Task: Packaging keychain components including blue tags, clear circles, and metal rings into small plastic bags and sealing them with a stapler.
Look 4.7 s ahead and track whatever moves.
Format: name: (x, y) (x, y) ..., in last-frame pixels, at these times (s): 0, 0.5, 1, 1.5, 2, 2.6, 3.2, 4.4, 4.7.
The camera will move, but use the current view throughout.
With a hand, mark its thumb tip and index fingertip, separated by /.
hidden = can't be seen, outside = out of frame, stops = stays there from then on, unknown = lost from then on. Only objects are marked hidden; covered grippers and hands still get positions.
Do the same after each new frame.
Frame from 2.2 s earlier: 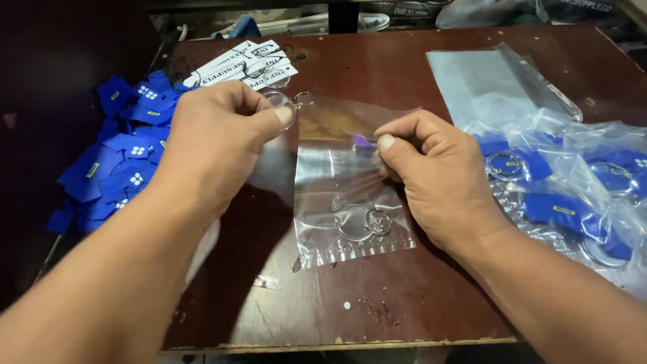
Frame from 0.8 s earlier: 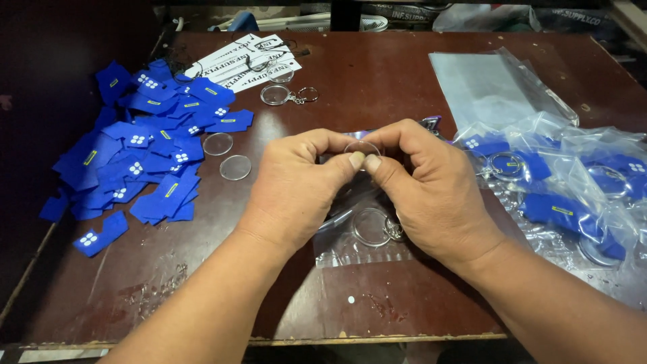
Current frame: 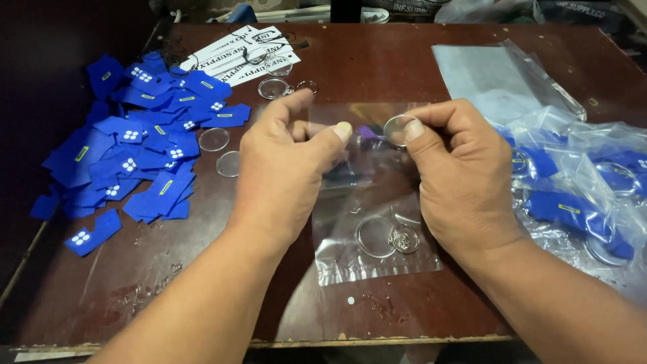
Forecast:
clear plastic disc: (401, 130) (415, 125) (410, 126) (429, 117) (413, 60) (388, 81) (385, 90) (384, 95) (390, 77)
left hand: (340, 127)/(311, 95) (353, 136)/(355, 142) (338, 131)/(346, 145) (333, 127)/(339, 143) (337, 131)/(340, 146) (340, 129)/(340, 141) (335, 127)/(340, 140) (334, 126)/(339, 149) (333, 129)/(338, 150)
right hand: (407, 121)/(402, 122) (423, 117)/(415, 121) (421, 119)/(415, 121) (439, 115)/(435, 112) (423, 53)/(427, 53) (395, 78)/(399, 78) (394, 85)/(394, 86) (393, 87)/(389, 95) (400, 72)/(395, 77)

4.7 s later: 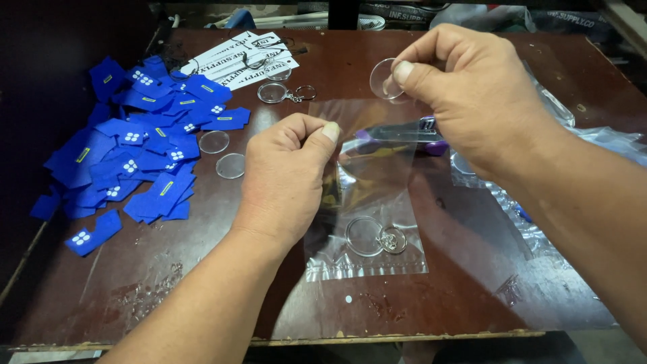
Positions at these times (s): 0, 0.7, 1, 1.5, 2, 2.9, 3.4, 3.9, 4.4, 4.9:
clear plastic bag containing a keychain: (367, 189) (367, 190) (367, 192) (364, 190) (366, 191) (375, 189) (375, 192) (378, 185) stops
clear plastic disc: (388, 79) (381, 92) (370, 117) (370, 112) (390, 112) (408, 124) (413, 124) (409, 108) (409, 104) (403, 94)
small crumpled empty plastic bag: hidden (170, 187) (170, 187) (170, 187) (170, 187) (214, 160) (215, 167) (297, 137) (344, 41) (344, 41)
left hand: (333, 129)/(338, 150) (333, 125)/(338, 150) (334, 126)/(337, 150) (331, 126)/(337, 144) (331, 125)/(337, 144) (234, 174)/(202, 162) (171, 168)/(191, 140) (259, 119)/(274, 107) (292, 74)/(311, 105) (354, 140)/(355, 141)
right hand: (398, 75)/(393, 80) (386, 82)/(383, 91) (378, 108)/(374, 112) (378, 103)/(372, 107) (404, 96)/(390, 103) (419, 111)/(414, 120) (420, 114)/(415, 120) (418, 94)/(413, 102) (417, 90)/(416, 97) (403, 82)/(410, 72)

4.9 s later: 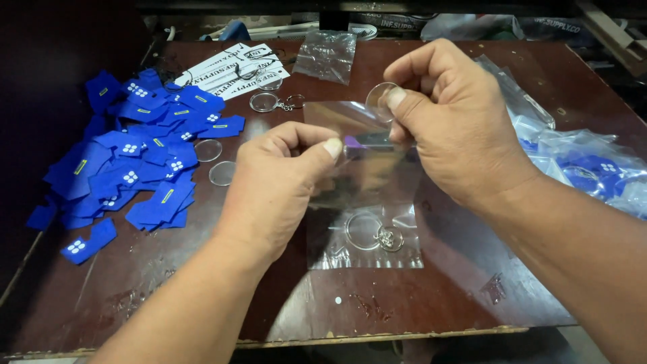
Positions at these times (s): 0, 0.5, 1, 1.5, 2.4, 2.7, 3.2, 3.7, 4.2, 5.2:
clear plastic disc: (384, 102) (389, 97) (412, 64) (378, 125) (409, 64) (384, 80) (379, 87) (375, 119) (386, 81) (383, 104)
left hand: (339, 147)/(340, 148) (336, 145)/(344, 158) (332, 144)/(329, 150) (323, 145)/(326, 139) (328, 147)/(330, 154) (333, 148)/(330, 162) (331, 148)/(329, 158) (332, 145)/(323, 155) (332, 154)/(326, 155) (330, 151)/(323, 153)
right hand: (384, 91)/(390, 81) (386, 91)/(385, 88) (399, 60)/(418, 57) (372, 125)/(380, 112) (407, 56)/(414, 50) (384, 69)/(388, 66) (374, 83)/(383, 77) (375, 115)/(371, 107) (388, 67)/(384, 68) (390, 93)/(384, 97)

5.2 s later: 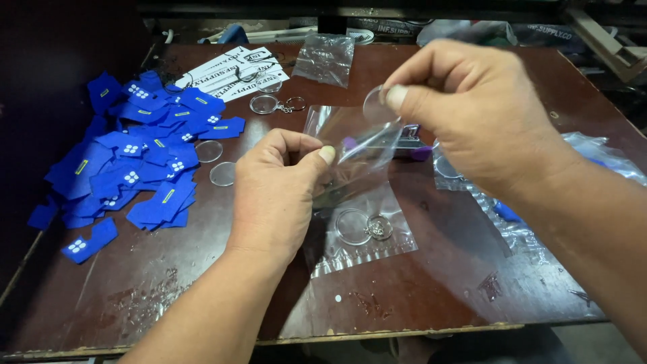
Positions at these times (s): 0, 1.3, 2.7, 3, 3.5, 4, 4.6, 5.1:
clear plastic bag containing a keychain: (359, 188) (355, 187) (358, 117) (356, 121) (351, 159) (372, 183) (363, 197) (363, 199)
clear plastic disc: (382, 105) (372, 101) (384, 167) (386, 186) (390, 214) (403, 234) stops
left hand: (330, 151)/(323, 154) (322, 144)/(329, 148) (325, 136)/(313, 121) (333, 132)/(334, 132) (326, 154)/(322, 158) (336, 157)/(336, 164) (161, 197)/(132, 187) (162, 197)/(143, 197)
right hand: (389, 95)/(383, 98) (377, 85)/(369, 95) (395, 62)/(388, 18) (388, 56)/(381, 20) (381, 139)/(372, 130) (399, 152)/(401, 161) (395, 166)/(391, 177) (398, 168)/(393, 177)

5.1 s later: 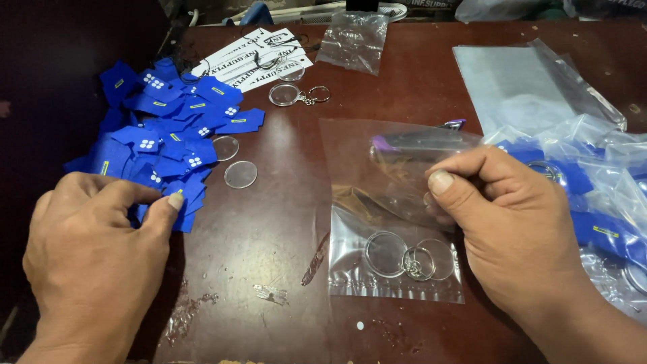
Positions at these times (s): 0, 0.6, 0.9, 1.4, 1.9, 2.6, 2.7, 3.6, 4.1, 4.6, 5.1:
clear plastic bag containing a keychain: (392, 211) (394, 211) (394, 212) (395, 212) (394, 212) (394, 208) (395, 208) (400, 214) (404, 220) (398, 213) (400, 208)
blue shirt-shaped tag with yellow label: (179, 197) (177, 191) (181, 199) (170, 194) (160, 197) (126, 138) (190, 145) (349, 138) (381, 138) (427, 114) (427, 124)
left hand: (176, 198)/(157, 198) (174, 202)/(154, 196) (180, 202)/(159, 192) (164, 204)/(152, 211) (167, 204)/(142, 222) (161, 148)/(170, 160) (219, 164)/(217, 163) (366, 147)/(370, 167) (388, 158)/(364, 185) (368, 158)/(383, 152) (368, 146)/(330, 96)
right hand: (435, 178)/(429, 189) (435, 178)/(429, 192) (435, 178)/(430, 191) (436, 180)/(430, 191) (433, 181)/(429, 190) (439, 176)/(432, 189) (439, 175)/(432, 191) (433, 175)/(424, 174) (407, 158)/(401, 109) (445, 109)/(440, 126) (440, 111)/(428, 127)

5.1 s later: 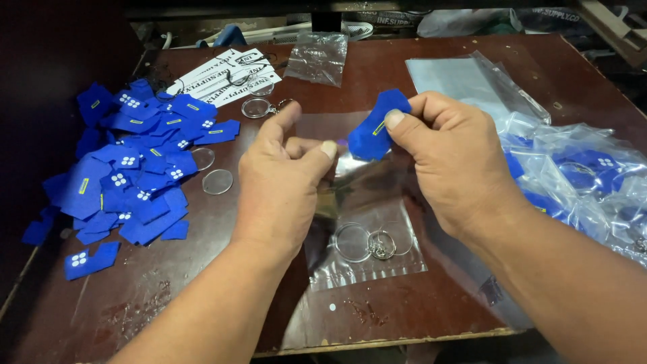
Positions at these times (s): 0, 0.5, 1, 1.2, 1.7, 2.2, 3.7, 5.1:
clear plastic bag containing a keychain: (362, 200) (360, 199) (363, 200) (364, 200) (361, 193) (362, 191) (359, 191) (359, 167)
clear plastic disc: (396, 239) (393, 239) (395, 238) (395, 238) (396, 239) (392, 238) (389, 236) (393, 213)
blue shirt-shaped tag with yellow label: (379, 125) (416, 74) (391, 59) (380, 83) (376, 84) (385, 77) (382, 109) (363, 101)
left hand: (329, 147)/(294, 106) (333, 140)/(336, 144) (335, 140)/(334, 149) (335, 142)/(331, 148) (331, 144)/(334, 152) (338, 148)/(334, 156) (335, 149)/(333, 151) (328, 131)/(319, 118)
right hand: (387, 113)/(379, 127) (429, 67)/(428, 88) (403, 60)/(407, 67) (393, 82)/(392, 89) (385, 93)/(389, 94) (398, 74)/(395, 92) (396, 96)/(395, 124) (387, 80)/(367, 73)

